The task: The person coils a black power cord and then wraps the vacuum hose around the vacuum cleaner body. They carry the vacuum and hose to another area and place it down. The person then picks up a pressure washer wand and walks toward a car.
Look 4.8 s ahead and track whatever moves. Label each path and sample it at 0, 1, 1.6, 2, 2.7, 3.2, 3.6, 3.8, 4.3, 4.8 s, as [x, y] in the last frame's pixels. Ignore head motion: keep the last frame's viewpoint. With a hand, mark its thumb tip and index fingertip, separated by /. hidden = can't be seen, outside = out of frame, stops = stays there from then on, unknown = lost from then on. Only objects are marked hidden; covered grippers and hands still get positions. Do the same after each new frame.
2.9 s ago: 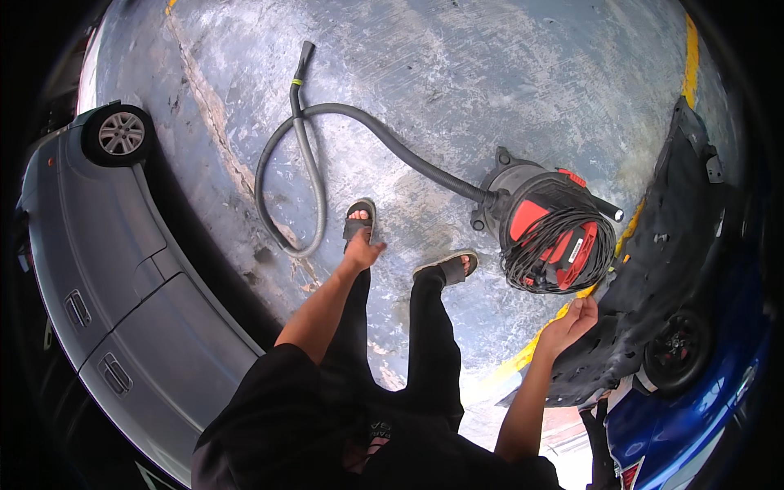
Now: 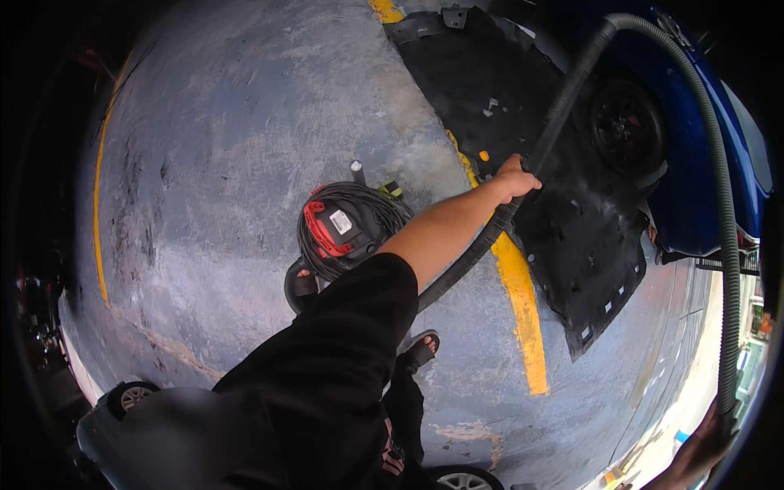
grey ribbed vacuum hose with nozzle: [612, 24] [214, 177] [228, 275] [287, 309] [296, 285] [300, 305] [279, 233] [282, 222] [329, 203] [331, 163]
left hand: [537, 184]/[526, 166] [239, 147]/[238, 148] [214, 292]/[215, 290] [309, 343]/[316, 334] [340, 338]/[342, 322] [318, 348]/[325, 338] [286, 273]/[287, 269] [276, 238]/[276, 236] [331, 224]/[324, 215] [296, 213]/[289, 208]

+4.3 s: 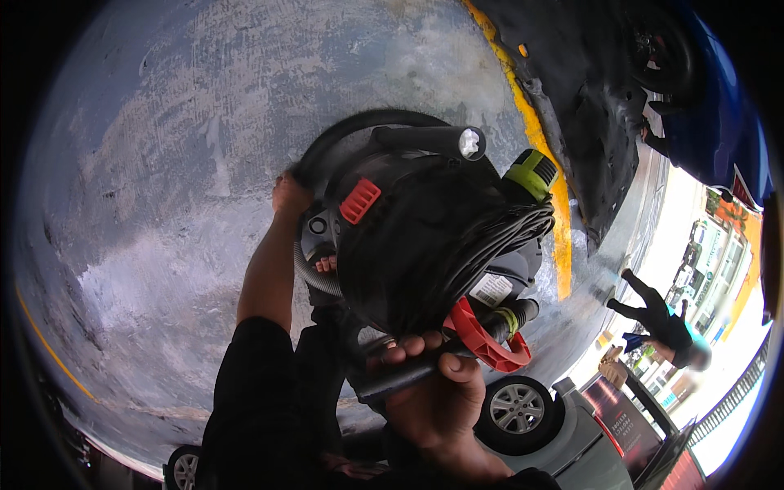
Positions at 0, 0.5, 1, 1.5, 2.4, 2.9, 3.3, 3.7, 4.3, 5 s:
grey ribbed vacuum hose with nozzle: [312, 165] [328, 88] [427, 128] [615, 210] [574, 272] [558, 275] [546, 284] [529, 291] [511, 316] [495, 328]
left hand: [309, 187]/[290, 174] [289, 253]/[266, 248] [323, 314]/[306, 308] [455, 205]/[436, 143] [530, 193]/[531, 131] [524, 141]/[491, 113] [478, 156]/[451, 135] [325, 264]/[295, 249] [325, 286]/[321, 280] [360, 333]/[349, 325]
right hand: [452, 362]/[440, 338] [374, 431]/[381, 421] [407, 475]/[429, 436] [431, 463]/[447, 431] [422, 473]/[435, 449] [420, 488]/[421, 456] [425, 478]/[434, 442] [433, 457]/[440, 426] outside outside/[398, 488]

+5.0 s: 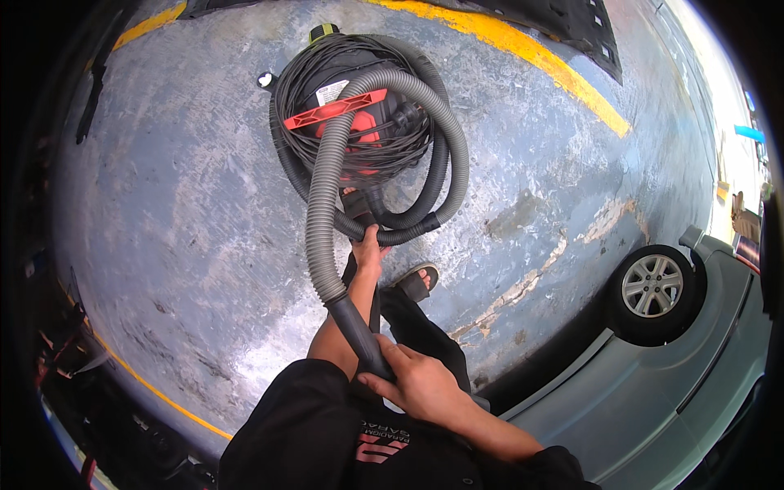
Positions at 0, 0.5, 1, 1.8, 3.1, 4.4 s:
grey ribbed vacuum hose with nozzle: [447, 135] [447, 129] [439, 113] [402, 99] [434, 76] [435, 155]
left hand: [374, 225]/[371, 228] [364, 203]/[364, 208] [352, 193]/[347, 196] [520, 222]/[501, 164] [350, 125]/[328, 128] [522, 372]/[530, 367]
right hand: [367, 379]/[383, 337] [404, 364]/[418, 334] [508, 372]/[514, 348] [480, 36]/outside [396, 22]/[372, 46] [335, 88]/[337, 75]

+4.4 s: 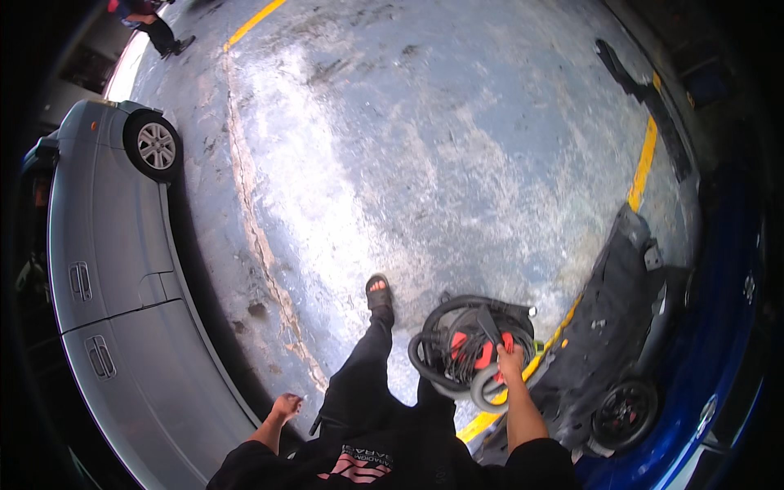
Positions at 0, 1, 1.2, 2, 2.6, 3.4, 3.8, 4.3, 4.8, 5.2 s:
black and red canister vacuum cleaner: [480, 348] [479, 128] [475, 86] [480, 2] outside outside outside outside outside hidden
grey ribbed vacuum hose with nozzle: [447, 380] [432, 128] [430, 84] [453, 1] outside outside outside outside outside outside
left hand: [301, 400]/[301, 403] [190, 178]/[193, 184] [197, 141]/[201, 143] outside/[286, 1] outside outside outside outside outside outside
right hand: [500, 346]/[506, 348] [535, 128]/[530, 130] [521, 89]/[516, 88] [512, 2]/[507, 7] outside outside outside outside outside unknown

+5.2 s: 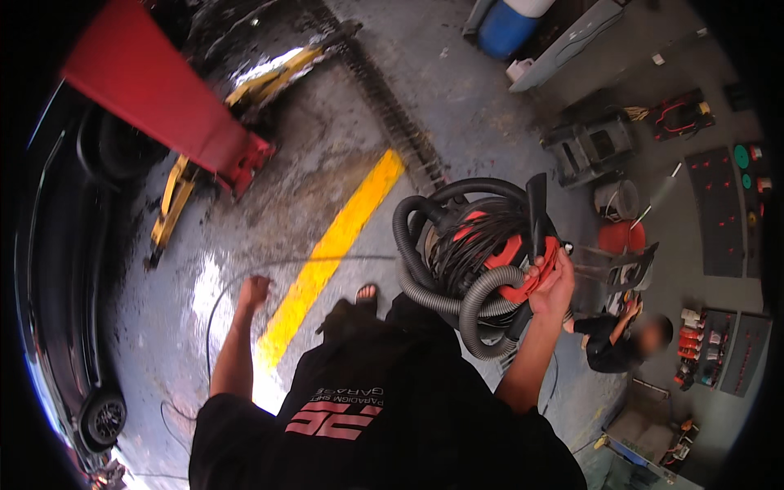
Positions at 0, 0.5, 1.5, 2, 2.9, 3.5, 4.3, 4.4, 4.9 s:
black and red canister vacuum cleaner: [484, 255] [490, 34] outside outside outside outside outside outside outside
grey ribbed vacuum hose with nozzle: [426, 292] [464, 51] outside outside outside outside outside outside outside
left hand: [265, 282]/[267, 287] [302, 200]/[304, 205] [338, 32]/[335, 34] outside outside outside outside outside outside
right hand: [563, 250]/[551, 246] [542, 26]/[531, 26] outside outside outside outside unknown

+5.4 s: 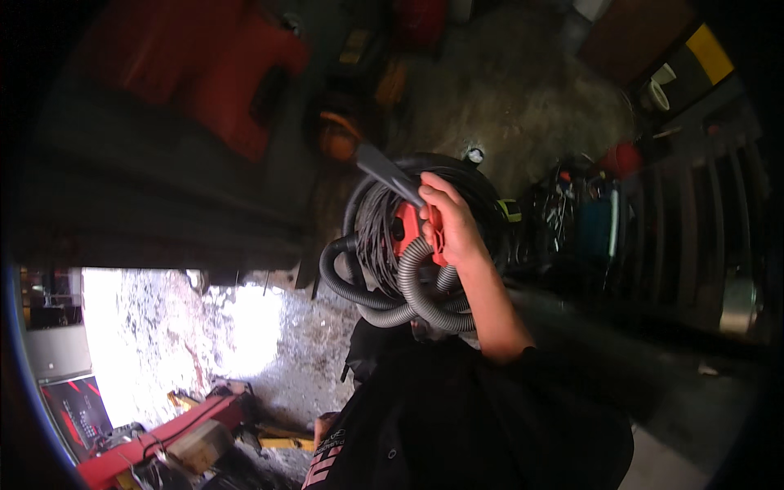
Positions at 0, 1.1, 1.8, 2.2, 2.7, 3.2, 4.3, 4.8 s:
black and red canister vacuum cleaner: [423, 235] [474, 41] [422, 42] [416, 37] hidden hidden hidden hidden
grey ribbed vacuum hose with nozzle: [380, 309] [448, 54] [412, 57] [408, 49] hidden hidden hidden hidden
left hand: [339, 415]/[339, 412] [377, 205]/[375, 211] [506, 158]/[504, 168] [485, 153]/[496, 159] [483, 200]/[483, 202] [478, 278]/[477, 278] [490, 485]/[490, 485] outside
right hand: [427, 189]/[421, 177] [487, 24]/[487, 29] [423, 18]/[420, 27] [425, 44]/[430, 46] [411, 129]/[401, 126] [335, 262]/[337, 254] [371, 466]/[370, 463] outside

